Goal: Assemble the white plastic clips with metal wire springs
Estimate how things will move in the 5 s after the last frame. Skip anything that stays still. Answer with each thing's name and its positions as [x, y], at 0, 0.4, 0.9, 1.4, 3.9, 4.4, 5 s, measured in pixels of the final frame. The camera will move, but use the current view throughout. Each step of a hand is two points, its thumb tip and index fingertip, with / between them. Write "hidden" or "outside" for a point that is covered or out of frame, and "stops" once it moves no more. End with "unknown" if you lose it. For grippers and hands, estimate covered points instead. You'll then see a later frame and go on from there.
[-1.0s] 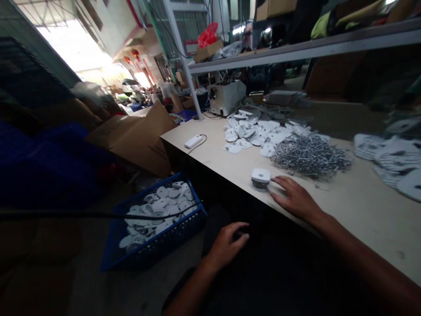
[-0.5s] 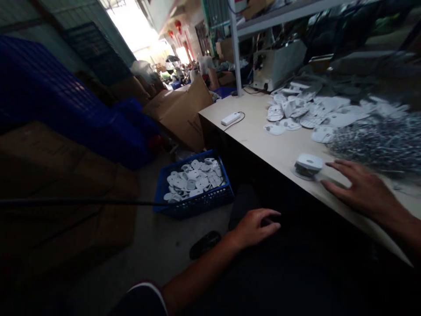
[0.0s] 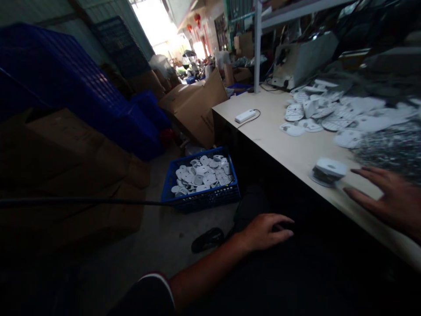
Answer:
bent metal wire spring: hidden hidden hidden outside [380, 185] [352, 169] [328, 169]
left hand: [293, 237]/[295, 224] [292, 228]/[294, 219] [287, 210]/[287, 203] [302, 221]/[302, 213] [376, 207]/[362, 198] [345, 167]/[335, 176] [329, 159]/[321, 171]
right hand: [344, 188]/[346, 173] [342, 182]/[343, 168] [385, 184]/[383, 177] outside [393, 189]/[376, 197] unknown

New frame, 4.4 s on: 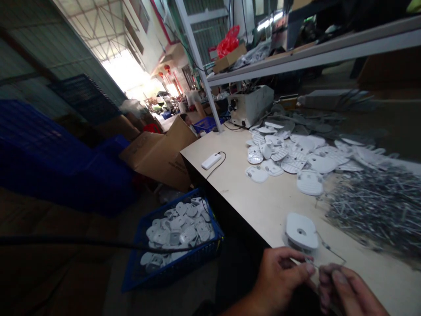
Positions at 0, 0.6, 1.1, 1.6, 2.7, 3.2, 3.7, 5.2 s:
white plastic clip: [301, 233] [301, 233] [301, 233] [301, 233] [301, 233] [310, 245] [312, 246] [272, 234]
bent metal wire spring: [327, 261] [301, 266] [304, 270] [301, 261] [298, 254] [310, 272] [315, 268] hidden
left hand: [318, 270]/[313, 261] [297, 258]/[294, 265] [300, 263]/[299, 268] [299, 253]/[296, 256] [295, 243]/[293, 241] [302, 260]/[304, 233] [298, 255]/[309, 245] [276, 250]/[276, 240]

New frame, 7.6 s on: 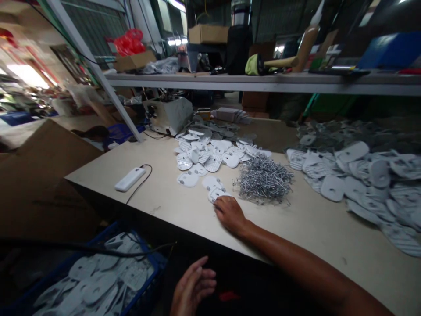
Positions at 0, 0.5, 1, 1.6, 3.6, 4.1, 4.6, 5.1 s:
pile of metal wire springs: [264, 179] [264, 179] [264, 179] [259, 188] [275, 211] [254, 207] [234, 203] [215, 200]
white ribbed plastic plate: [219, 197] [274, 167] stops
heap of white plastic plates: [212, 154] [212, 154] [212, 154] [212, 154] [214, 154] [215, 153] [228, 151] [231, 149]
right hand: [216, 210]/[213, 205] [234, 194]/[234, 187] [267, 191]/[273, 181] [265, 209]/[263, 197] [307, 237]/[304, 213] unknown

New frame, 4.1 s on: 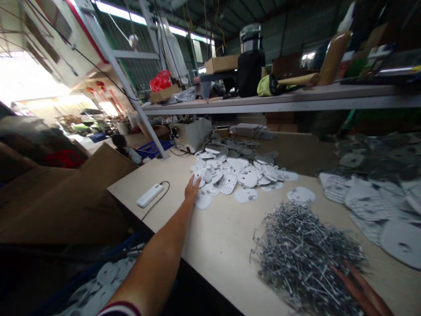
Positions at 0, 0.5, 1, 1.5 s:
pile of metal wire springs: [277, 246] [248, 234] [224, 224] [208, 207]
heap of white plastic plates: [230, 173] [243, 171] [241, 176] [241, 176]
left hand: [200, 177]/[194, 175] [229, 172]/[230, 174] [201, 184]/[202, 174] [181, 233]/[179, 221]

